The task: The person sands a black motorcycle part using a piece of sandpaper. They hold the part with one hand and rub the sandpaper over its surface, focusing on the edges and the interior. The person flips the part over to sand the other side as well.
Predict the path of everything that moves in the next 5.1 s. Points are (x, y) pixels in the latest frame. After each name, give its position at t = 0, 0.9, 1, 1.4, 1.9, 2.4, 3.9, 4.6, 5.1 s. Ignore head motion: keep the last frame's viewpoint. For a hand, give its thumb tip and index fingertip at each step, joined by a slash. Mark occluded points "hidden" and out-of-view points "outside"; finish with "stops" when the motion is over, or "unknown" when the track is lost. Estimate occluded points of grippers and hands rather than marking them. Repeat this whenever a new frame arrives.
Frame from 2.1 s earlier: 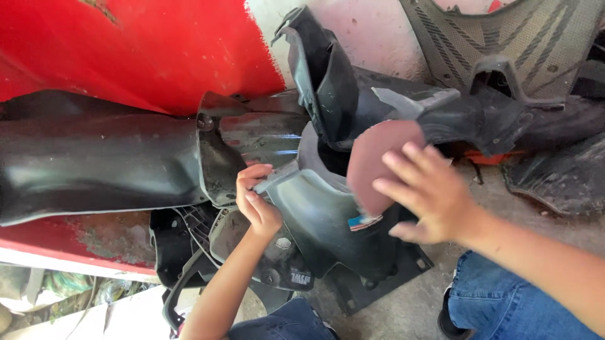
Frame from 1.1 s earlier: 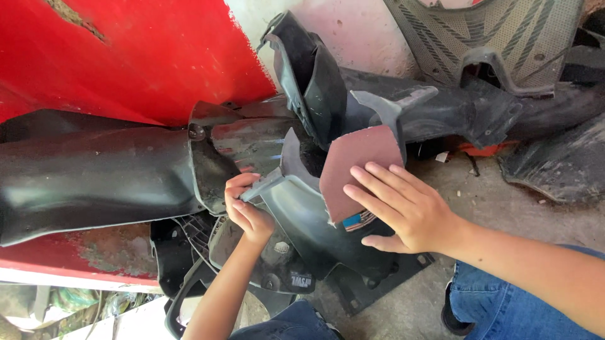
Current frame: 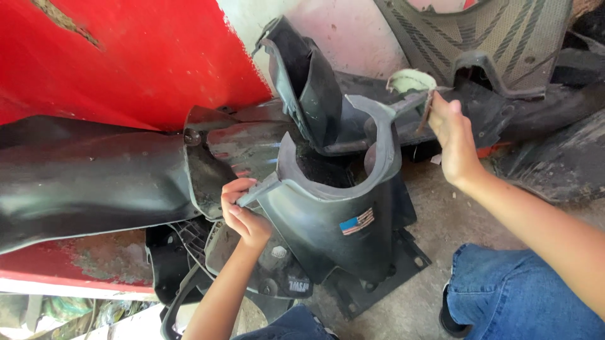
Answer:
reddish-brown sandpaper: (419, 93) (395, 100) (404, 97) (388, 98) (385, 105) (411, 92) (409, 96) (399, 102) (397, 108)
right hand: (457, 102)/(427, 88) (438, 121)/(402, 92) (438, 106)/(408, 83) (395, 117)/(391, 88) (413, 108)/(388, 82) (459, 91)/(412, 83) (455, 99)/(411, 85) (388, 161)/(387, 96) (420, 119)/(399, 91)

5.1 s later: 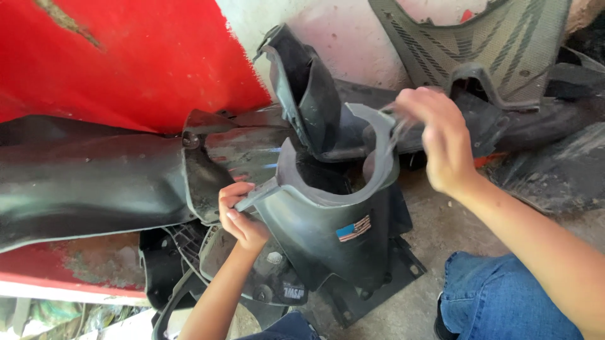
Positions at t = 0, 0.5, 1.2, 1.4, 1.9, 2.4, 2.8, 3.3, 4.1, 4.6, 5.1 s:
black plastic motorcycle panel: (337, 222) (348, 221) (390, 219) (394, 227) (402, 224) (404, 208) (389, 205) (391, 195) (397, 201) stops
reddish-brown sandpaper: (405, 115) (402, 108) (413, 114) (402, 117) (408, 125) (428, 120) (406, 125) (414, 120) (411, 124) (417, 112) (416, 124)
left hand: (232, 209)/(246, 201) (227, 211)/(235, 204) (388, 195)/(360, 202) (389, 198)/(359, 214) (393, 205)/(366, 224) (400, 205)/(371, 216) (400, 206)/(367, 216) (397, 200)/(365, 214) (397, 200)/(369, 215) (397, 201)/(368, 213) (392, 197)/(365, 210)
right hand: (428, 127)/(407, 98) (425, 111)/(406, 101) (435, 116)/(410, 105) (421, 115)/(397, 108) (431, 125)/(408, 118) (436, 144)/(448, 122) (419, 144)/(422, 121) (426, 132)/(429, 110) (419, 137)/(417, 110) (402, 159)/(401, 146) (398, 154)/(393, 142)

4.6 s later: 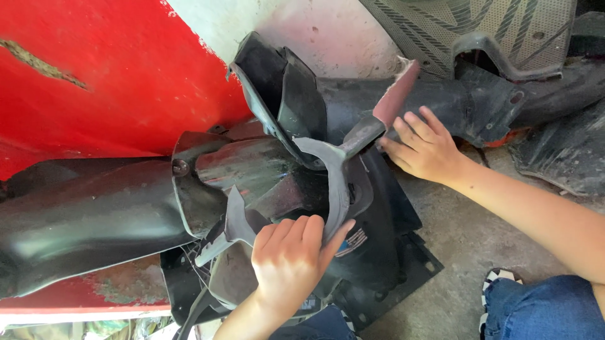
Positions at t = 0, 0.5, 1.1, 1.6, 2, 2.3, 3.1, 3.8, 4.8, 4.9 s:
black plastic motorcycle panel: (344, 225) (345, 219) (345, 218) (345, 221) (343, 222) (341, 219) (343, 220) (342, 229) (345, 282) (342, 286)
reddish-brown sandpaper: (395, 96) (396, 110) (388, 108) (378, 110) (373, 107) (390, 106) (378, 103) (391, 101) (404, 120) (404, 123)
left hand: (349, 222)/(311, 243) (344, 217)/(308, 240) (343, 217)/(306, 239) (344, 217)/(308, 237) (342, 218)/(306, 238) (343, 218)/(306, 239) (348, 219)/(309, 240) (349, 222)/(310, 241) (302, 308)/(264, 327) (288, 318)/(251, 333)
right hand: (387, 151)/(381, 139) (381, 147)/(373, 135) (374, 159)/(368, 142) (363, 175)/(356, 148) (367, 169)/(357, 142) (371, 173)/(361, 146) (368, 165)/(364, 141) (377, 137)/(399, 116) (410, 110)/(395, 100) (410, 112)/(393, 104)

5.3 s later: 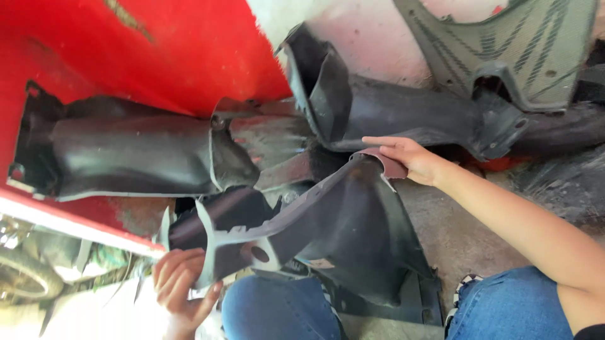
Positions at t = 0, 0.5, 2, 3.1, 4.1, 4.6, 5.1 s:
black plastic motorcycle panel: (323, 236) (311, 236) (298, 177) (357, 136) (324, 148) (322, 148) (312, 159)
reddish-brown sandpaper: (384, 162) (377, 177) (438, 92) (440, 99) (406, 102) (402, 98) (331, 130)
left hand: (223, 275)/(205, 262) (237, 237)/(180, 224) (119, 149)/(186, 119) (213, 140)/(249, 129) (245, 164)/(251, 160) (247, 167)/(241, 160) (285, 171)/(271, 153)
right hand: (382, 147)/(364, 140) (374, 169)/(358, 157) (433, 90)/(443, 44) (425, 93)/(432, 63) (395, 95)/(401, 85) (393, 92)/(400, 84) (323, 127)/(324, 105)

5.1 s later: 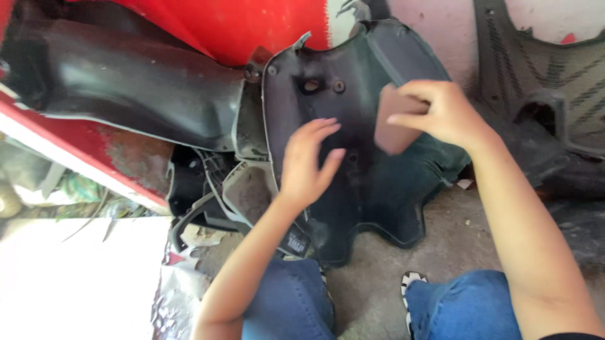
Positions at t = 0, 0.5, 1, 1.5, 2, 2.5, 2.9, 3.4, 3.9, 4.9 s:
black plastic motorcycle panel: (359, 140) (359, 140) (359, 140) (359, 140) (346, 128) (345, 126) (350, 122) stops
reddish-brown sandpaper: (399, 120) (388, 118) (400, 100) (407, 88) (400, 87) (400, 88) (386, 65) (384, 56) (400, 78) (410, 94)
left hand: (339, 150)/(331, 125) (355, 113)/(357, 107) (382, 105)/(379, 105) (327, 97)/(322, 85) (257, 67)/(247, 63) (259, 69)/(261, 66) (265, 67)/(264, 64) stops
right hand: (392, 113)/(401, 87) (410, 122)/(408, 98) (415, 96)/(419, 76) (399, 112)/(414, 85) (399, 107)/(417, 89) (396, 108)/(413, 93) (384, 85)/(395, 66) (380, 79)/(392, 60) (394, 103)/(408, 82) (403, 115)/(418, 95)

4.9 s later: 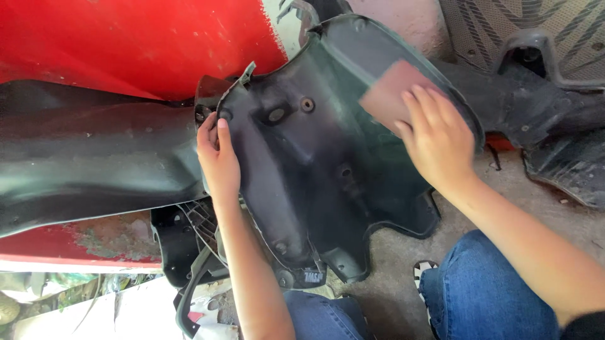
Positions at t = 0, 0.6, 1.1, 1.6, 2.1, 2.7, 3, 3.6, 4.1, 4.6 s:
reddish-brown sandpaper: (401, 98) (409, 103) (401, 93) (370, 67) (356, 63) (363, 56) (380, 82) (413, 116) (340, 111) (368, 75)
left hand: (220, 123)/(215, 114) (217, 124)/(216, 116) (212, 123)/(214, 119) (195, 132)/(183, 133) (201, 127)/(156, 132) (207, 130)/(175, 127) (207, 130)/(191, 126) (209, 129)/(198, 126) (211, 129)/(200, 124) (216, 128)/(202, 124)
right hand: (399, 125)/(411, 97) (408, 132)/(409, 102) (400, 123)/(401, 93) (367, 94)/(367, 64) (355, 89)/(354, 58) (352, 90)/(343, 63) (376, 110)/(359, 87) (406, 140)/(413, 111) (346, 131)/(343, 100) (365, 102)/(368, 72)

